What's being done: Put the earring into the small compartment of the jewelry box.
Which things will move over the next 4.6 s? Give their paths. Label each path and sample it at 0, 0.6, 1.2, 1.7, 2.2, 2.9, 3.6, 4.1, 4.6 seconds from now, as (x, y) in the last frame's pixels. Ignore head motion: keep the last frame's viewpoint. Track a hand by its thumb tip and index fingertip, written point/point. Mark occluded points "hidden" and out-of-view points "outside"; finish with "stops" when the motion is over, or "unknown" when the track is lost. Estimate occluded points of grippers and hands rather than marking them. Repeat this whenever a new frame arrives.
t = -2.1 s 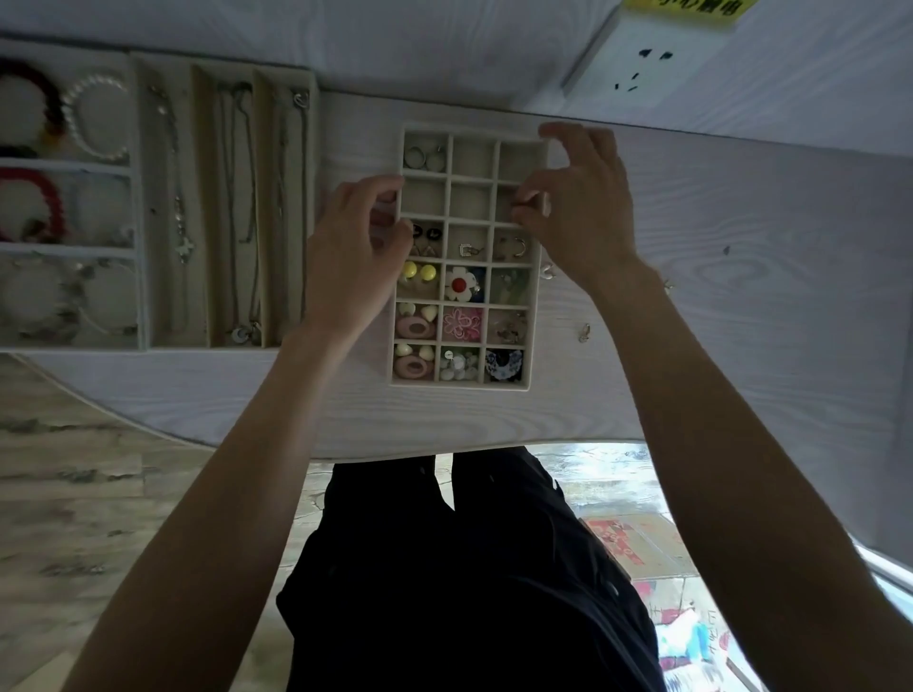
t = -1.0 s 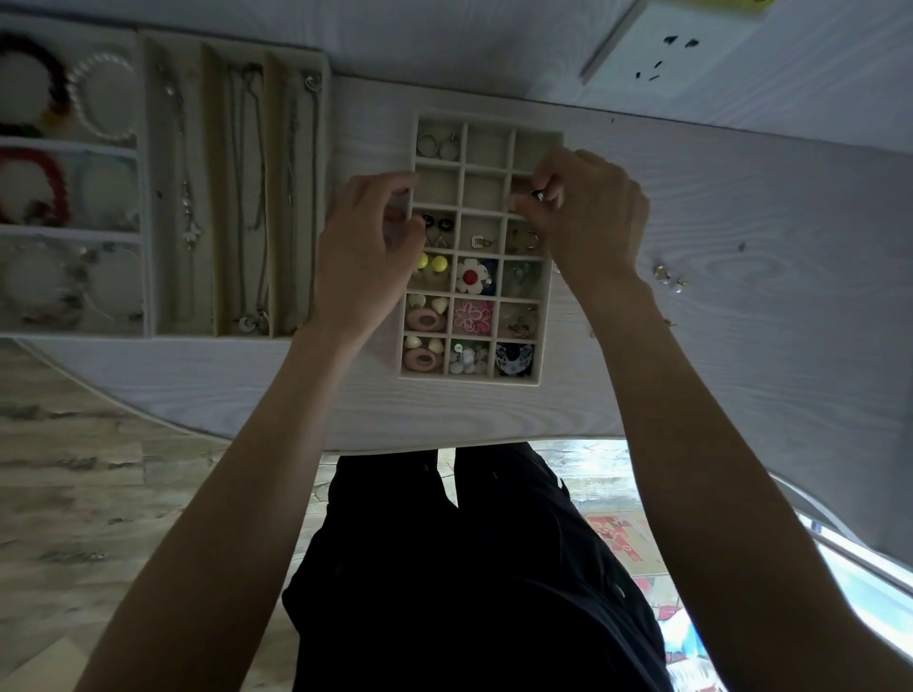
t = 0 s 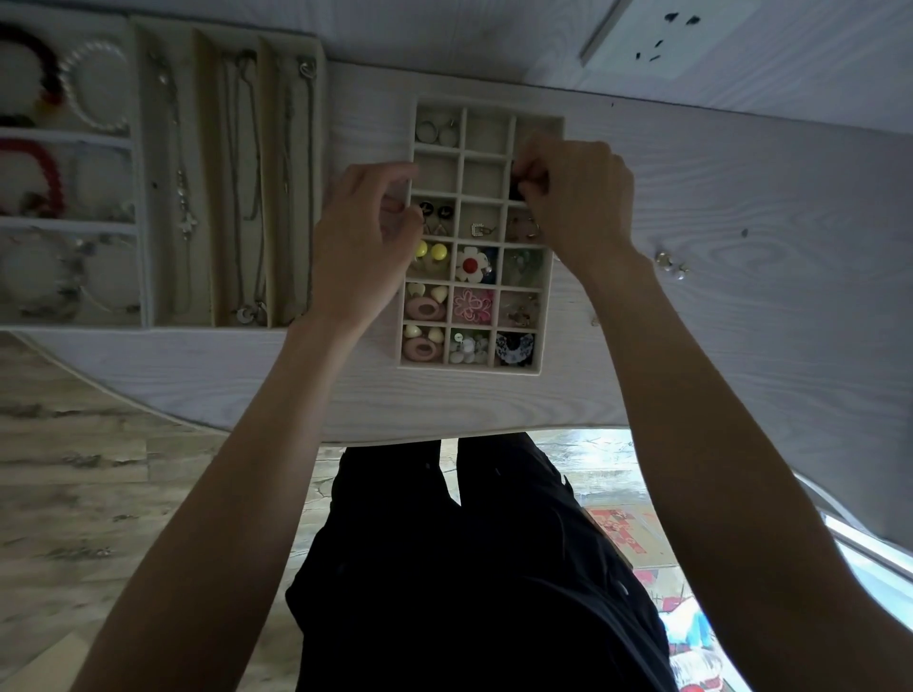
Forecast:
black round stud earring: hidden hidden (567, 173) (542, 187) (530, 195) (528, 191) (533, 194) stops
right hand: (532, 172)/(520, 161) (542, 172)/(532, 153) (577, 177)/(563, 153) (553, 181)/(544, 178) (541, 178)/(542, 181) (538, 180)/(535, 179) (538, 176)/(536, 176) (543, 175)/(540, 174) (603, 177)/(592, 163)

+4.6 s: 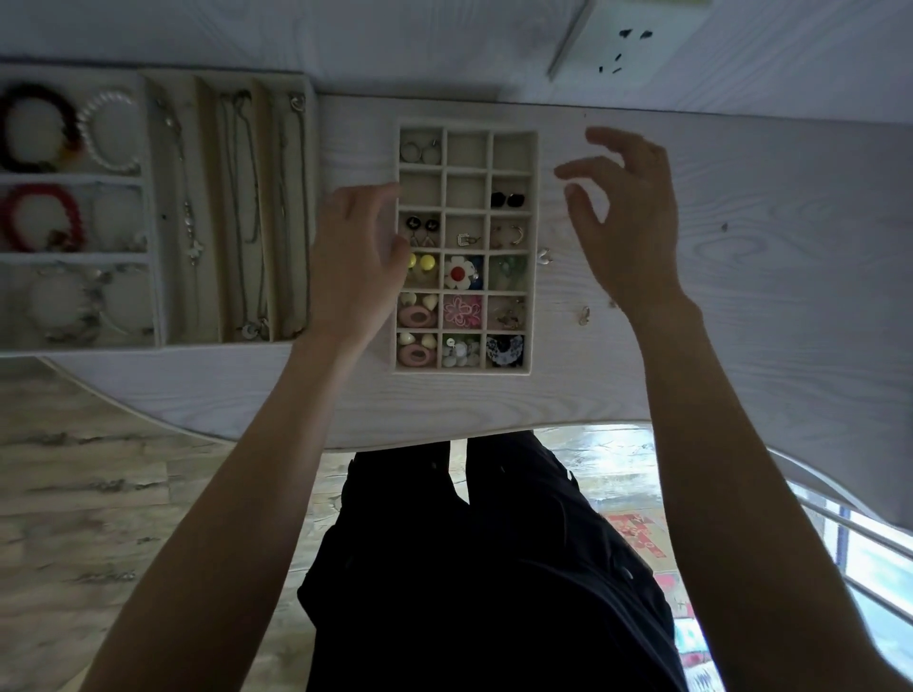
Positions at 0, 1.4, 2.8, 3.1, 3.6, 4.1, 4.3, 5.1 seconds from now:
silver V-shaped earring: (545, 257) (564, 261) (467, 188) (468, 190) (456, 195) (467, 187) stops
left hand: (400, 231)/(398, 186) (416, 249)/(412, 215) (401, 230)/(401, 192) (399, 233)/(398, 194) (397, 237)/(397, 201) (394, 234)/(391, 198) (394, 232)/(393, 195) (395, 237)/(396, 203)
right hand: (575, 183)/(564, 170) (567, 254)/(559, 241) (487, 189)/(483, 192) (492, 192)/(483, 189) (481, 181)/(472, 185) (472, 180)/(479, 183) (469, 180)/(475, 184) (482, 190)/(482, 197)

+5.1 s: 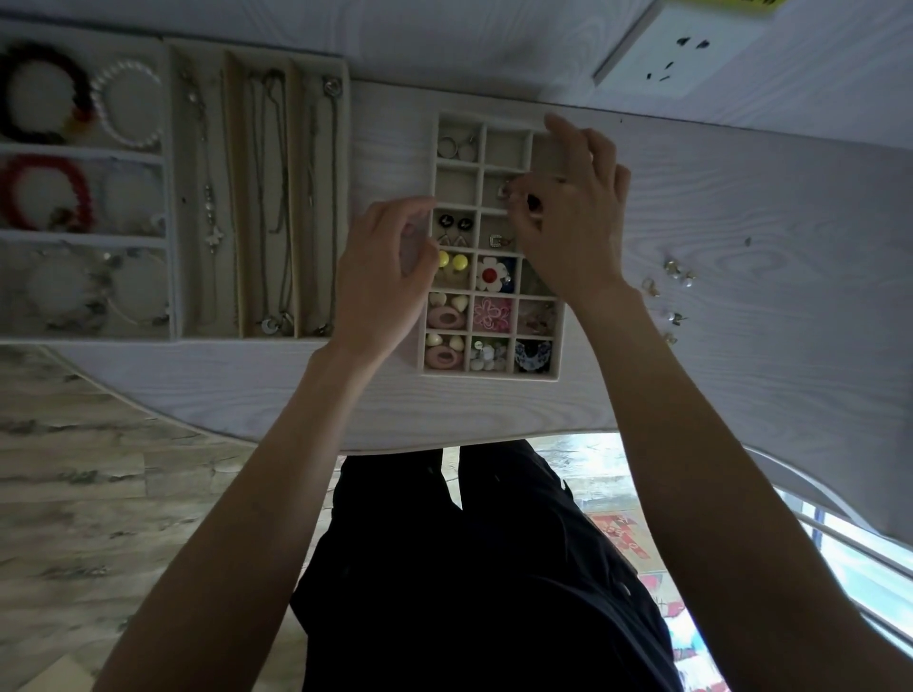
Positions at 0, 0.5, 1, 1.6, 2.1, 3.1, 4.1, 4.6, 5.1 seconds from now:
silver V-shaped earring: (673, 271) (673, 271) (673, 271) (673, 271) (685, 276) (490, 191) stops
left hand: (431, 236)/(433, 201) (427, 238)/(429, 205) (460, 249)/(455, 209) (562, 311)/(555, 251) (563, 312)/(555, 252) (428, 234)/(429, 195) (437, 234)/(438, 192) (487, 204)/(470, 205) (491, 203)/(481, 196)
right hand: (520, 192)/(516, 199) (524, 177)/(523, 170) (651, 260)/(656, 231) (679, 316)/(686, 291) (675, 268)/(681, 266) (551, 165)/(537, 161) (510, 181)/(523, 184) (525, 206)/(512, 202) (522, 207)/(512, 209)

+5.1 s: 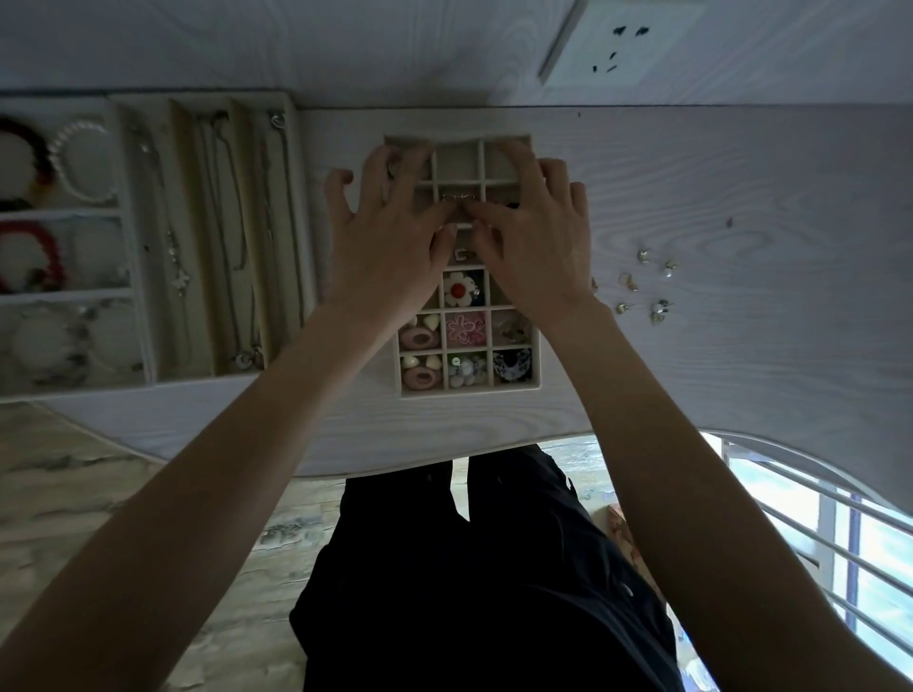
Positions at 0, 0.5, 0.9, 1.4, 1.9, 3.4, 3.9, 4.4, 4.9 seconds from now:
small square-frame metal earring: (656, 317) (656, 317) (651, 313) (644, 309) (659, 307) (472, 223) (466, 236) (461, 248) (456, 259)
left hand: (446, 217)/(439, 209) (441, 208)/(431, 193) (511, 270)/(511, 245) (538, 312)/(534, 261) (535, 310)/(533, 257) (380, 251)/(387, 213) (394, 240)/(400, 217) (395, 238)/(404, 220) (410, 242)/(418, 220)
right hand: (480, 216)/(473, 219) (490, 212)/(481, 206) (642, 281)/(632, 267) (650, 319)/(646, 302) (662, 310)/(663, 299) (512, 230)/(478, 219) (456, 244)/(453, 239) (443, 257)/(445, 256) (460, 271)/(459, 260)

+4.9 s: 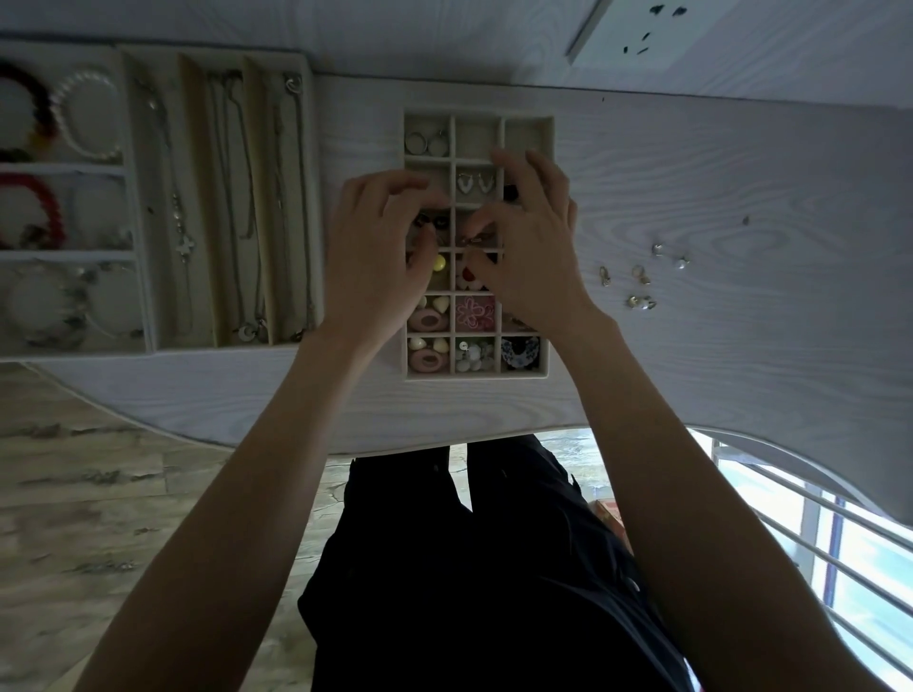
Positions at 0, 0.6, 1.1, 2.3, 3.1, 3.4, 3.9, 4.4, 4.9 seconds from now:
small square-frame metal earring: (469, 241) (468, 239) (468, 238) (482, 215) (479, 214) (478, 222) stops
left hand: (424, 220)/(434, 198) (464, 240)/(454, 232) (469, 238)/(456, 219) (475, 209)/(462, 199) (463, 208)/(457, 202) (456, 223)/(457, 222) (455, 227)/(456, 232) (463, 229)/(468, 224) (456, 228)/(466, 228)
right hand: (473, 254)/(472, 242) (472, 250)/(473, 248) (477, 232)/(482, 235) (496, 215)/(500, 210) (487, 221)/(494, 215) (499, 217)/(500, 212) (506, 221)/(504, 216) (541, 229)/(526, 227) (503, 241)/(497, 237)

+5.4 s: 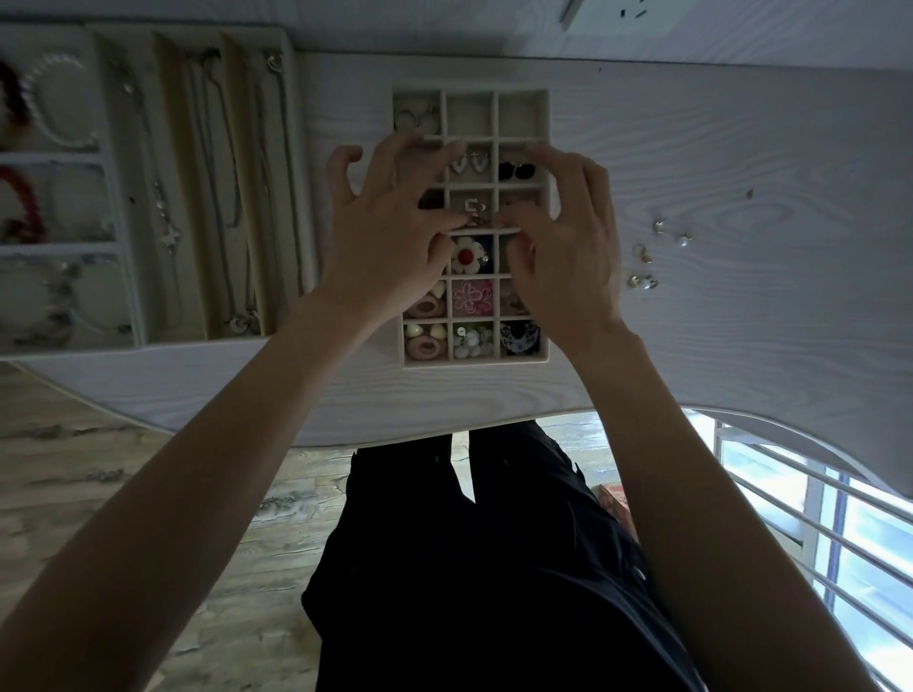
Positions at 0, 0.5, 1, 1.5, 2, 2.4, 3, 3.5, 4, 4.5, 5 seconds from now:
pearl stud earring: (683, 240) (683, 240) (683, 240) (683, 240) (674, 251) (564, 199) (405, 166) (403, 157) (403, 157) hidden hidden
left hand: (444, 222)/(453, 223) (444, 209)/(458, 209) (619, 288)/(628, 260) (601, 269)/(612, 236) (608, 276)/(615, 242) (431, 211)/(417, 176) (389, 178)/(386, 142) (385, 163)/(390, 132) stops
right hand: (521, 220)/(509, 223) (510, 232)/(499, 230) (676, 306)/(660, 285) (683, 263)/(677, 235) (679, 254)/(675, 247) (583, 199)/(570, 199) (488, 120)/(474, 109) (407, 157)/(419, 168) (416, 158)/(421, 155) (406, 156)/(409, 152) (407, 143)/(421, 141)

